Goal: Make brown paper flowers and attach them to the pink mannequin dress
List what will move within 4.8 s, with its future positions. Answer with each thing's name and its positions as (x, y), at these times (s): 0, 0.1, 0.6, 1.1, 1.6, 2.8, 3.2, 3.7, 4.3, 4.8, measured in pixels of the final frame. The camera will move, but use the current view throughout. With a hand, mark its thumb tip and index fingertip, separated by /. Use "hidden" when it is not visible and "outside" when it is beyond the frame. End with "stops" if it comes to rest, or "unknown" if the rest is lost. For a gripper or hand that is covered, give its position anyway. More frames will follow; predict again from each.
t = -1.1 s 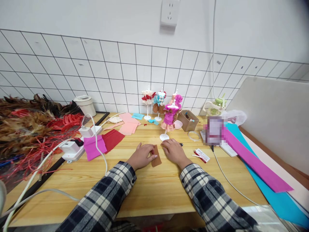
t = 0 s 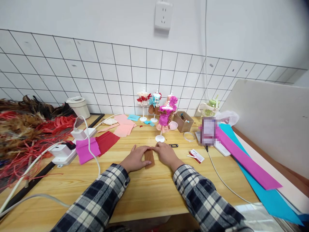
brown paper piece: (149, 158) (150, 159) (147, 158) (148, 157) (143, 152) (145, 145) stops
thin white tape strip: (191, 157) (191, 157) (191, 157) (191, 157) (191, 157) (191, 156) (192, 156) (197, 153) (173, 150) (150, 147)
left hand: (150, 163)/(152, 151) (150, 163)/(153, 152) (150, 164)/(151, 154) (150, 165)/(146, 159) (148, 161)/(147, 153) (148, 154)/(148, 149) (148, 154)/(148, 151) (149, 154)/(149, 152) (149, 148)/(151, 147) (149, 149)/(149, 151)
right hand: (158, 151)/(152, 149) (159, 152)/(153, 151) (162, 151)/(157, 150) (154, 148)/(154, 149) (151, 157)/(151, 162) (195, 158)/(194, 154) (196, 156)/(196, 158) (198, 153)/(197, 154) (148, 146)/(149, 146) (153, 146)/(153, 147)

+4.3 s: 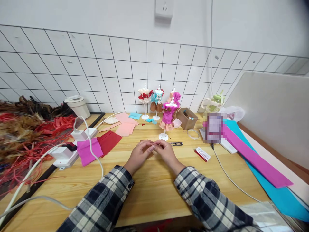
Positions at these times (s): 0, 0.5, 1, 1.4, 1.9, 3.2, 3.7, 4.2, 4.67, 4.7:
thin white tape strip: (178, 149) (155, 146) (153, 147) (155, 148) (154, 148) (154, 149) stops
left hand: (153, 148)/(154, 146) (153, 148)/(153, 150) (151, 149)/(151, 151) (151, 149)/(151, 151) (151, 149)/(150, 151) (153, 151)/(155, 151) (152, 151)/(152, 151) (151, 151)/(154, 154) stops
right hand: (152, 146)/(152, 145) (157, 146)/(156, 146) (156, 147)/(156, 146) (159, 145)/(158, 146) (158, 147)/(157, 147) (156, 149)/(156, 149) stops

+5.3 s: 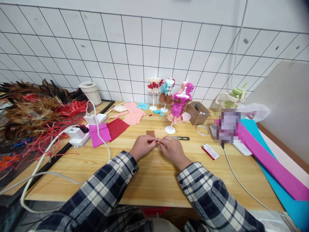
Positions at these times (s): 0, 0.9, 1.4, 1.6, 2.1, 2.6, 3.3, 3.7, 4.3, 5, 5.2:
thin white tape strip: (157, 140) (159, 143) (166, 138) (165, 138) (201, 111) (200, 112) hidden hidden hidden hidden hidden
left hand: (155, 142)/(158, 144) (157, 144)/(159, 146) (156, 138)/(157, 140) (154, 138)/(155, 140) (156, 139)/(156, 142) (155, 138)/(156, 141) (158, 144)/(158, 146) (160, 143)/(158, 137) (159, 141)/(158, 144) stops
right hand: (159, 143)/(156, 141) (161, 143)/(161, 143) (169, 137)/(169, 138) (170, 137)/(170, 138) (207, 110)/(210, 111) (204, 111)/(204, 110) (161, 141)/(159, 139) (163, 140)/(162, 140) (164, 140)/(160, 137) (217, 156)/(216, 154) (219, 158)/(218, 155)

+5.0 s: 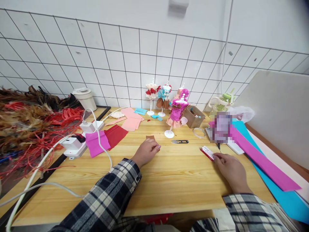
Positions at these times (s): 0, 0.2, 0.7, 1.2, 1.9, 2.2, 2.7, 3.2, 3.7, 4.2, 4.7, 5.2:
brown paper piece: (150, 138) (150, 138) (150, 138) (150, 138) (153, 145) (154, 143) (160, 142) (162, 142) (160, 143) stops
left hand: (160, 146)/(158, 151) (159, 146)/(158, 151) (159, 147)/(158, 151) (159, 147)/(158, 152) (154, 153)/(153, 149) (154, 152)/(153, 148) (157, 153)/(157, 152) (156, 151)/(156, 152) stops
right hand: (216, 156)/(215, 155) (217, 159)/(216, 156) (218, 160)/(215, 156) (220, 163)/(214, 156) (202, 158)/(198, 152) (159, 153)/(158, 152) (159, 153)/(158, 153) (158, 151)/(159, 152) stops

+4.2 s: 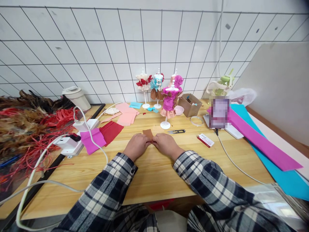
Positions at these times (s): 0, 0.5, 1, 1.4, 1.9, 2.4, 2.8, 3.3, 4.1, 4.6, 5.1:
brown paper piece: (148, 135) (150, 137) (149, 137) (149, 137) (151, 137) (150, 139) (150, 141) (150, 141) (152, 142) (152, 143) (152, 140)

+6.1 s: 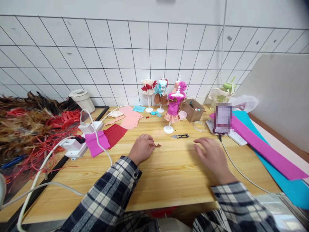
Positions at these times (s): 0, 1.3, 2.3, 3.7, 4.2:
brown paper piece: (157, 146) (158, 148) (158, 146) (155, 136) (155, 136)
left hand: (154, 146)/(155, 147) (155, 149)/(156, 151) (155, 148)/(156, 148) (154, 139)/(154, 139) (154, 139)/(154, 139)
right hand: (196, 146)/(195, 143) (216, 148)/(215, 151) unknown

